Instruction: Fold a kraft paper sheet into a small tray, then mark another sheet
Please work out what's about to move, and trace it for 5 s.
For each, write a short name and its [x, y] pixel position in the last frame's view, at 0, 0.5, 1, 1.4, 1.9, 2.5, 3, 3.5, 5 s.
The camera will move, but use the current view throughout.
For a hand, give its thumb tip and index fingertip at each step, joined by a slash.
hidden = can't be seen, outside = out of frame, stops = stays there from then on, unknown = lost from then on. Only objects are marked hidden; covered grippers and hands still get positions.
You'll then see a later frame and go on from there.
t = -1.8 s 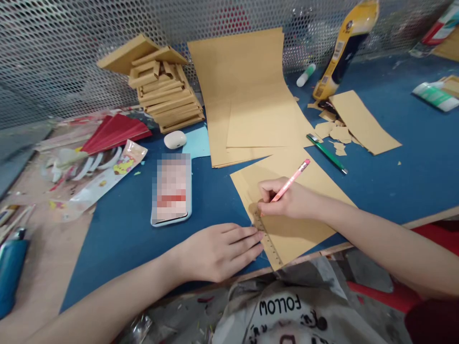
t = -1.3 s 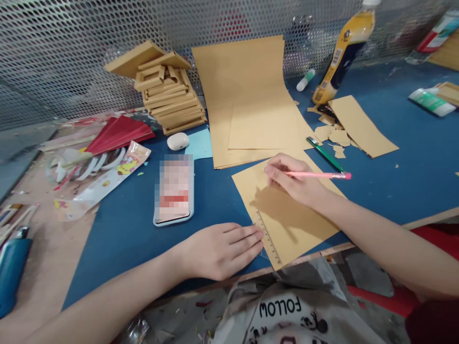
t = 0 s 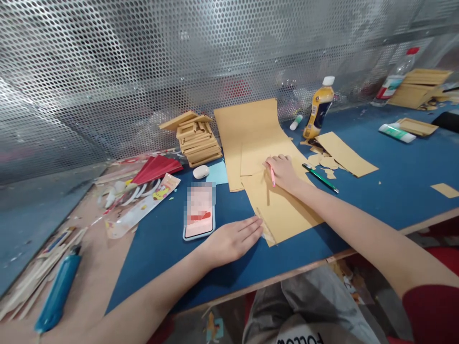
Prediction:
pink pencil: [272, 174] [291, 190] [288, 195] [289, 195] [290, 198] [291, 198] [291, 197] [289, 201] [317, 168]
right hand: [267, 163]/[267, 167] [265, 195]/[267, 193] [266, 202]/[277, 203] [266, 201]/[277, 203] [266, 203]/[277, 204] [266, 203]/[277, 204] [267, 207]/[279, 206] [269, 222]/[281, 215] [299, 162]/[290, 173]

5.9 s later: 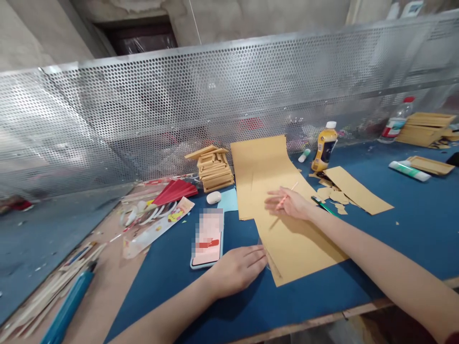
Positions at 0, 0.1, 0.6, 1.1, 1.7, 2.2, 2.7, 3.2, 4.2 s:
pink pencil: [288, 195] [296, 188] [300, 191] [298, 175] [328, 167] [274, 195] [274, 204] [286, 204] [283, 208]
clear triangle ruler: [268, 261] [268, 260] [266, 255] [266, 255] [265, 254] [260, 246] [259, 246] [263, 243] [261, 235]
kraft paper sheet with pencil marks: [297, 237] [297, 237] [297, 237] [297, 237] [297, 237] [296, 238] [301, 251] [299, 251] [298, 248]
plain kraft paper sheet: [274, 186] [274, 186] [274, 186] [274, 186] [282, 182] stops
left hand: [261, 268]/[269, 261] [261, 268]/[269, 261] [260, 261]/[268, 256] [260, 262]/[268, 258] [258, 261]/[267, 255] [253, 251]/[262, 245] [251, 248]/[258, 246] [253, 249]/[265, 240] [253, 243]/[263, 235]
right hand: [281, 185]/[276, 189] [292, 180]/[286, 182] [287, 187]/[286, 189] [289, 171]/[284, 176] [328, 156]/[319, 159] [270, 197]/[271, 201] [268, 203]/[268, 206] [268, 202]/[274, 210] [267, 209]/[274, 213]

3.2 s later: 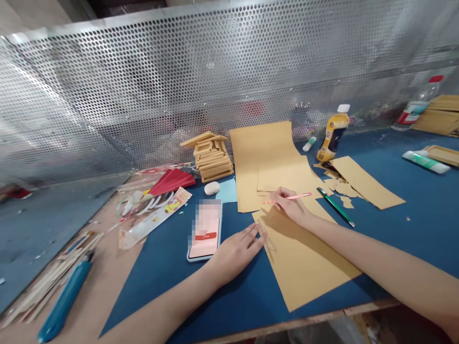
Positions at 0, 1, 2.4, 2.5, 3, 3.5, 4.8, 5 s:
clear triangle ruler: [263, 238] [262, 228] [264, 230] [264, 230] [265, 229] [265, 229] [265, 232] [268, 239]
right hand: [270, 195]/[276, 203] [268, 202]/[276, 207] [268, 204]/[277, 207] [268, 204]/[277, 207] [268, 204]/[277, 207] [269, 205]/[279, 207] [271, 203]/[273, 207] [270, 221]/[274, 218]

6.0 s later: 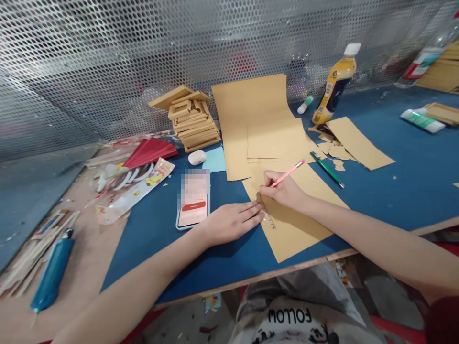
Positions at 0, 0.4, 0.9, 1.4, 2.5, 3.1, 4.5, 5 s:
pink pencil: [283, 178] [283, 177] [283, 177] [281, 181] [281, 183] [280, 182] [306, 208] [311, 217]
clear triangle ruler: [263, 212] [264, 213] [263, 213] [262, 212] [272, 235] stops
left hand: [250, 222]/[263, 215] [251, 223]/[264, 218] [251, 221]/[264, 217] [252, 222]/[263, 219] [260, 247]/[273, 241] stops
right hand: [263, 189]/[272, 189] [263, 189]/[271, 190] [263, 193]/[273, 191] [266, 208]/[276, 201] [268, 208]/[276, 201] [267, 208]/[276, 201] [280, 235]/[293, 229] [287, 247]/[300, 240]

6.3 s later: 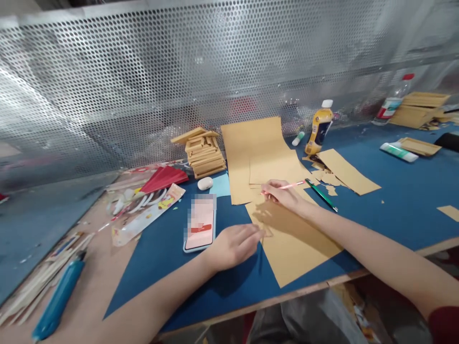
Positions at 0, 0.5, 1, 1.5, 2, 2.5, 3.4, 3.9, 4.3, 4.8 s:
pink pencil: [285, 187] [283, 193] [277, 199] [279, 203] [283, 197] stops
clear triangle ruler: [262, 232] [262, 226] [262, 225] [260, 223] stops
kraft paper sheet with pencil marks: [293, 232] [292, 233] [294, 233] [300, 240] [298, 234] [295, 232] stops
left hand: [257, 242]/[267, 235] [258, 230]/[264, 225] [257, 229]/[262, 222] [254, 228]/[261, 222] [250, 229]/[261, 222] stops
right hand: [263, 189]/[266, 196] [264, 193]/[265, 194] [274, 196]/[271, 197] [270, 198]/[271, 199] [267, 196]/[269, 198] [268, 200]/[273, 201] stops

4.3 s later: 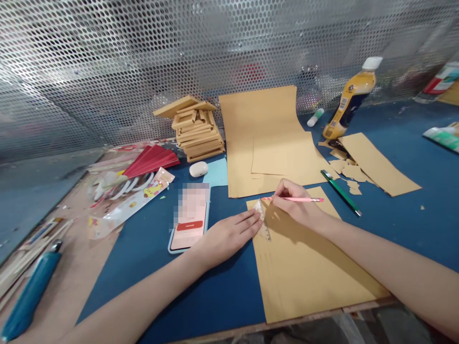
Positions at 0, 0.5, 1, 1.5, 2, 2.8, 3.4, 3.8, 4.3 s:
pink pencil: [294, 199] [295, 200] [298, 201] [299, 203] [299, 200] [297, 208] [299, 212] [299, 211] [299, 215]
clear triangle ruler: [261, 221] [262, 221] [262, 221] [262, 221] [261, 222] [266, 241] stops
left hand: [248, 231]/[263, 224] [248, 231]/[263, 223] [249, 232]/[264, 224] [249, 232]/[262, 224] [248, 233]/[262, 225] [252, 251]/[268, 245] [253, 255]/[270, 250] stops
right hand: [270, 197]/[280, 200] [270, 197]/[280, 201] [272, 204]/[282, 205] [279, 213]/[284, 212] [276, 208]/[276, 209] [271, 217]/[283, 219] [271, 219]/[284, 221] [272, 220]/[283, 221] [273, 236]/[287, 232]

